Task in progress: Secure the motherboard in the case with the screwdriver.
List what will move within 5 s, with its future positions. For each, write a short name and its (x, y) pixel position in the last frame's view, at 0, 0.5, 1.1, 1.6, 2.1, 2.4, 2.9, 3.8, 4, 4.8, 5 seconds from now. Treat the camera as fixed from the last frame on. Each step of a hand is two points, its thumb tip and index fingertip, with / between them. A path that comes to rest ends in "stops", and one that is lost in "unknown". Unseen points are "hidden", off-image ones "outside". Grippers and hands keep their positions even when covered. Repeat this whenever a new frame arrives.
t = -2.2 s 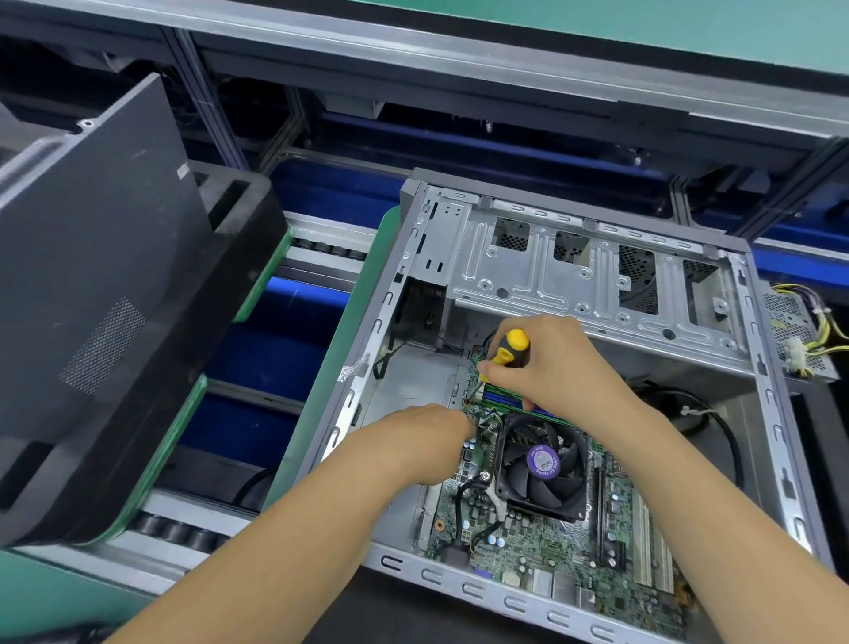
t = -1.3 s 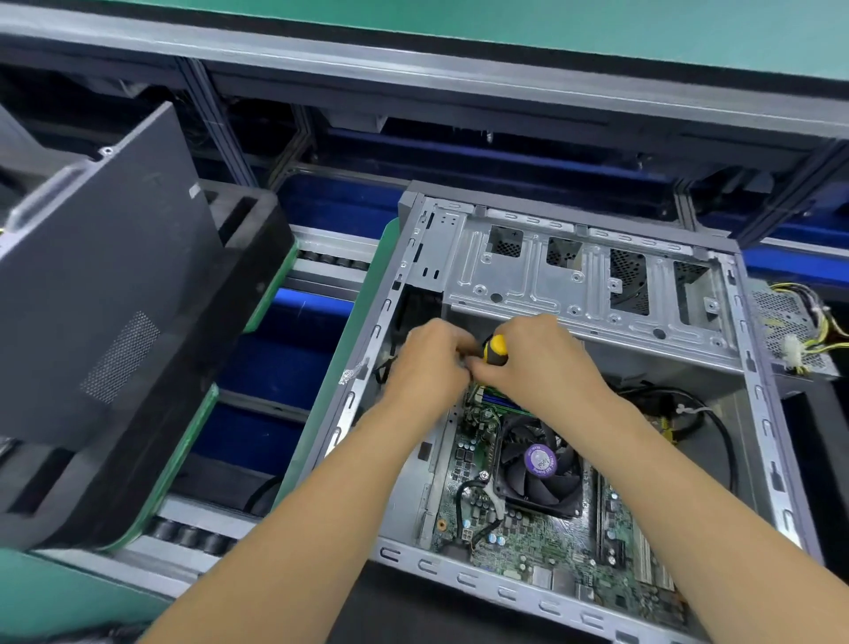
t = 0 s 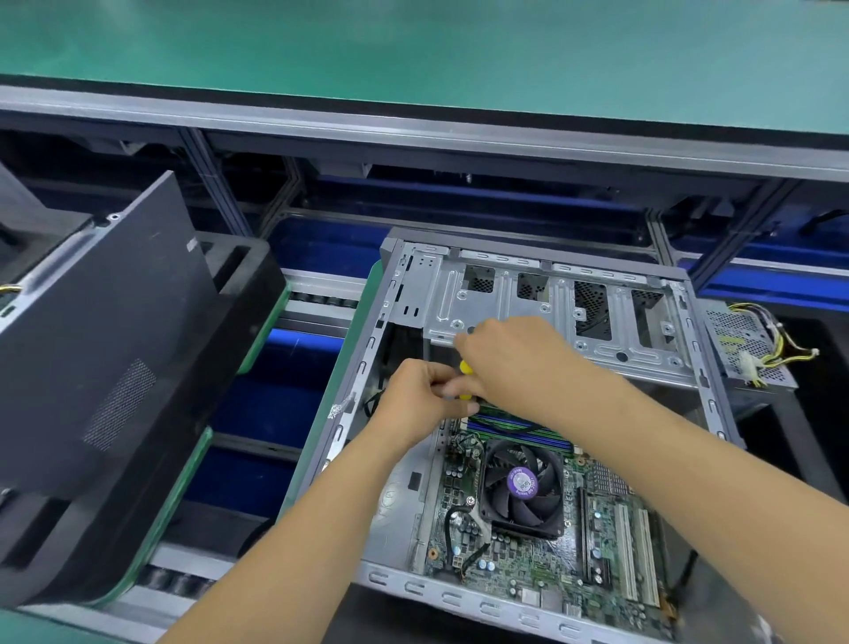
yellow and black screwdriver: (466, 380) (462, 386) (464, 392) (459, 391) (461, 379) (462, 390) (462, 392) (461, 383) (461, 383) (592, 374) (669, 394)
left hand: (478, 409)/(477, 399) (477, 410)/(464, 404) (472, 411)/(465, 411) (471, 416)/(459, 412) (472, 412)/(474, 403) (469, 413)/(471, 410) (472, 420)/(471, 416) (470, 411)/(480, 397) (471, 410)/(474, 397) (538, 384)/(560, 384) (568, 414)/(589, 412)
right hand: (445, 370)/(476, 358) (470, 374)/(455, 362) (429, 368)/(489, 362) (427, 372)/(486, 370) (455, 367)/(467, 358) (427, 361)/(487, 364) (445, 354)/(484, 359) (451, 352)/(477, 350) (468, 352)/(454, 349) (604, 359)/(603, 360) (676, 372)/(675, 382)

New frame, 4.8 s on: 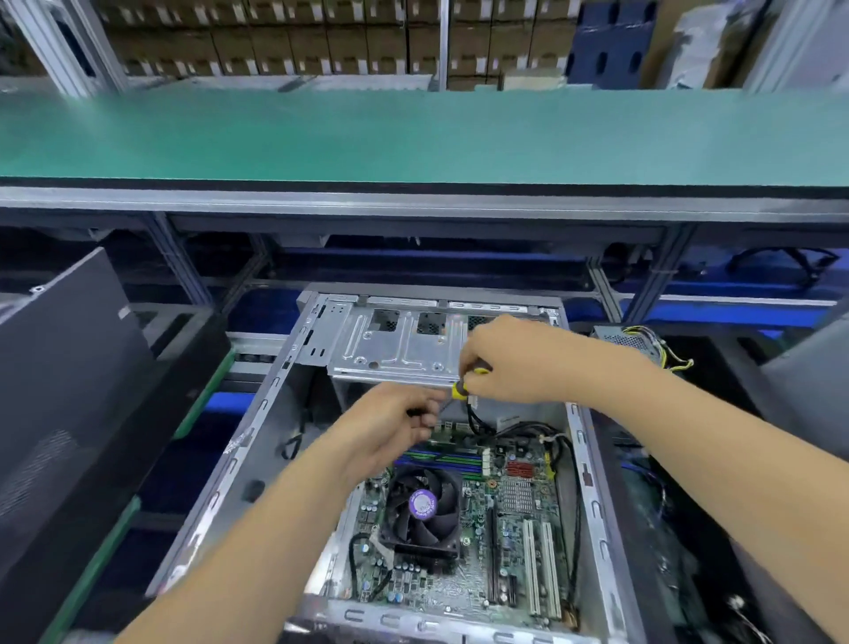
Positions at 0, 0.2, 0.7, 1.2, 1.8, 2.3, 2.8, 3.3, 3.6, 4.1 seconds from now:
yellow and black screwdriver: (463, 388) (525, 398) (532, 389) (525, 378) (518, 375) (519, 377) (516, 376) (541, 384) (529, 432) (513, 444)
left hand: (429, 406)/(448, 404) (464, 433)/(484, 429) (467, 410)/(480, 419) (469, 406)/(478, 416) (466, 412)/(481, 403) (465, 413)/(482, 404) (463, 403)/(482, 399) (443, 414)/(466, 430) (451, 414)/(458, 443) (449, 404)/(454, 431)
right hand: (467, 373)/(474, 376) (524, 378)/(532, 388) (529, 375)/(530, 386) (526, 363)/(523, 374) (519, 361)/(516, 373) (513, 354)/(522, 376) (508, 350)/(512, 373) (528, 361)/(542, 385) (513, 416)/(521, 417) (511, 434)/(515, 435)

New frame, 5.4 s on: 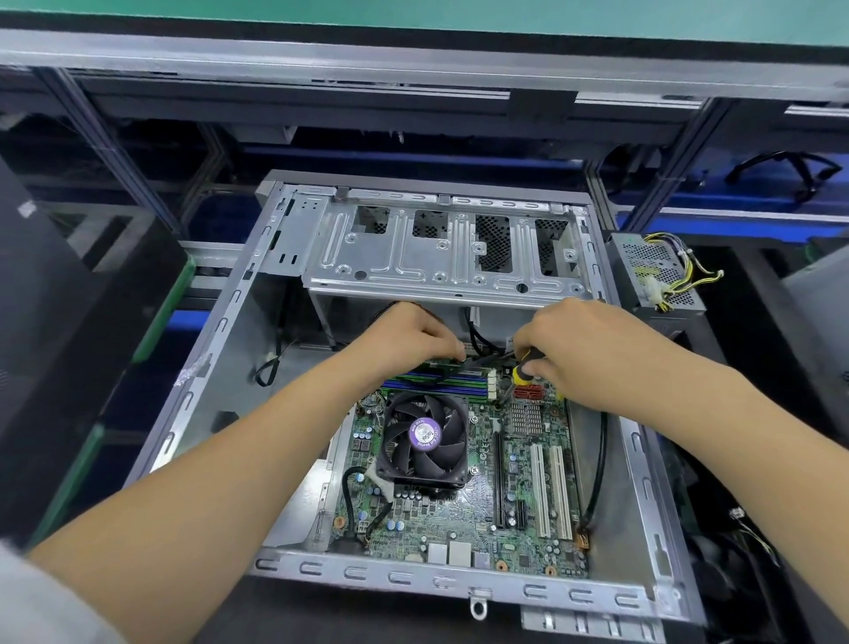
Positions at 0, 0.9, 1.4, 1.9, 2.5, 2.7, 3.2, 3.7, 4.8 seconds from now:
yellow and black screwdriver: (524, 373) (530, 356) (520, 341) (529, 339) (522, 338) (525, 348) (522, 335) (525, 334) (519, 343)
left hand: (464, 346)/(465, 356) (544, 377)/(522, 366) (538, 369)/(529, 376) (534, 368)/(526, 374) (535, 370)/(517, 368) (531, 371)/(537, 371) (532, 367)/(523, 366) (539, 369)/(541, 368) (533, 372)/(502, 376)
right hand: (518, 358)/(522, 353) (531, 340)/(517, 328) (540, 330)/(515, 303) (522, 334)/(517, 309) (526, 332)/(525, 316) (513, 319)/(550, 320) (515, 322)/(539, 315) (512, 329)/(525, 312) (524, 337)/(510, 314)

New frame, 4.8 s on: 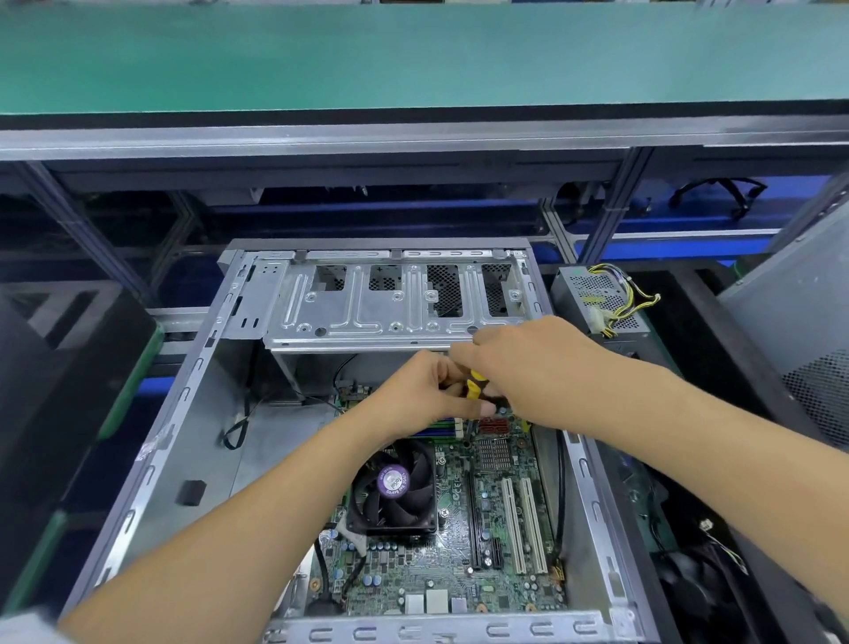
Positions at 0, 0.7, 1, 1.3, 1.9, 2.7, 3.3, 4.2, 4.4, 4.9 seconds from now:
yellow and black screwdriver: (475, 384) (473, 389) (465, 389) (468, 392) (485, 362) (487, 360) (487, 352) (487, 356) (482, 363) (508, 358)
left hand: (492, 410)/(463, 417) (497, 414)/(475, 409) (485, 417)/(467, 418) (481, 417)/(471, 415) (411, 365)/(426, 377) (417, 362)/(420, 364) (418, 361)/(413, 365) (419, 361)/(410, 366) (419, 363)/(406, 366) (418, 380)/(411, 375)
right hand: (477, 378)/(463, 358) (474, 383)/(469, 371) (469, 381)/(466, 373) (476, 387)/(476, 378) (470, 352)/(514, 363) (478, 345)/(510, 364) (480, 340)/(499, 350) (479, 342)/(506, 355) (474, 353)/(506, 364) (504, 336)/(518, 345)

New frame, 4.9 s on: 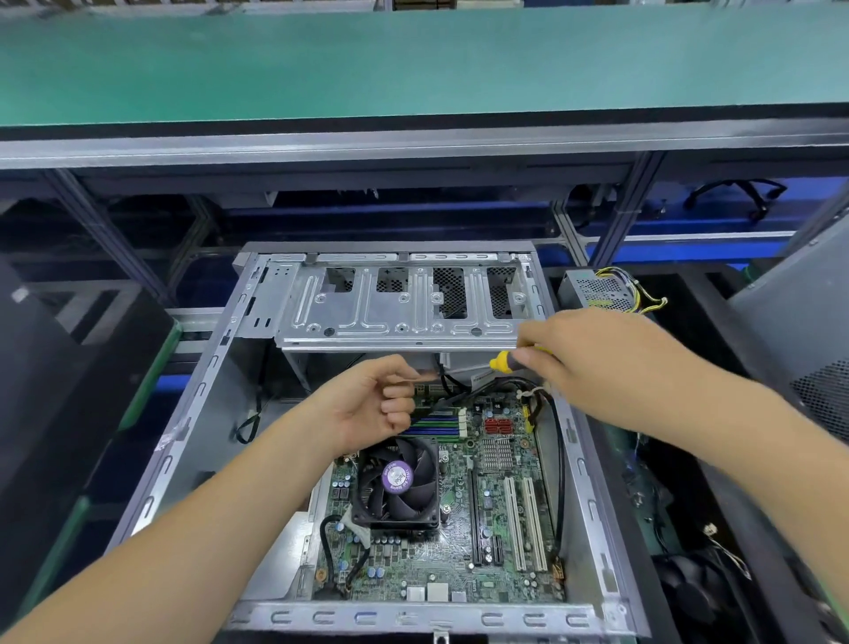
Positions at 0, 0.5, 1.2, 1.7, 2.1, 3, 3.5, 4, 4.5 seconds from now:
yellow and black screwdriver: (508, 361) (524, 398) (521, 410) (521, 411) (523, 409) (524, 404) (521, 398) (524, 403) hidden
left hand: (422, 381)/(415, 377) (469, 399)/(471, 407) (461, 392)/(449, 399) (457, 392)/(445, 399) (506, 432)/(506, 408) (544, 419)/(513, 388) (533, 414)/(519, 421) (529, 421)/(513, 418) (530, 418)/(520, 403)
right hand: (504, 340)/(518, 348) (524, 358)/(521, 374) (534, 366)/(528, 384) (530, 367)/(528, 387) (517, 375)/(525, 382) (532, 391)/(510, 387) (520, 371)/(501, 363) (518, 362)/(520, 369) (528, 386)/(511, 382)

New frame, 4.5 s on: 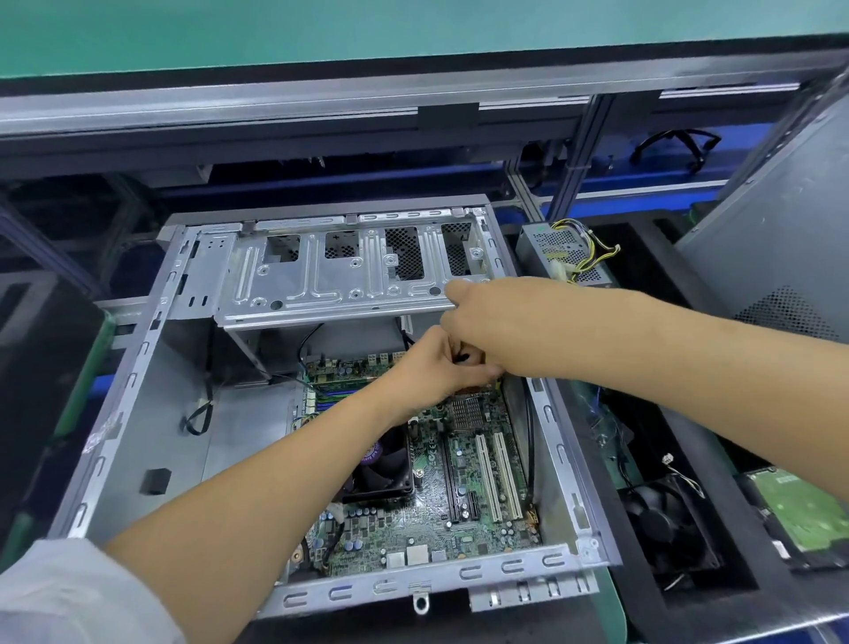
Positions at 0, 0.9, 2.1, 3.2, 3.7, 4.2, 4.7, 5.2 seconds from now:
yellow and black screwdriver: hidden hidden hidden (481, 360) (474, 356) (466, 351) (456, 346) (429, 330)
left hand: (496, 373)/(484, 359) (494, 376)/(489, 365) (502, 382)/(492, 365) (499, 375)/(479, 376) (500, 377)/(486, 366) (505, 375)/(477, 379) (388, 373)/(416, 371) (343, 335)/(363, 342)
right hand: (490, 341)/(473, 339) (483, 325)/(485, 331) (479, 342)/(486, 336) (485, 342)/(465, 331) (490, 350)/(470, 339) (497, 342)/(471, 331) (467, 312)/(477, 312) (435, 328)/(441, 330)

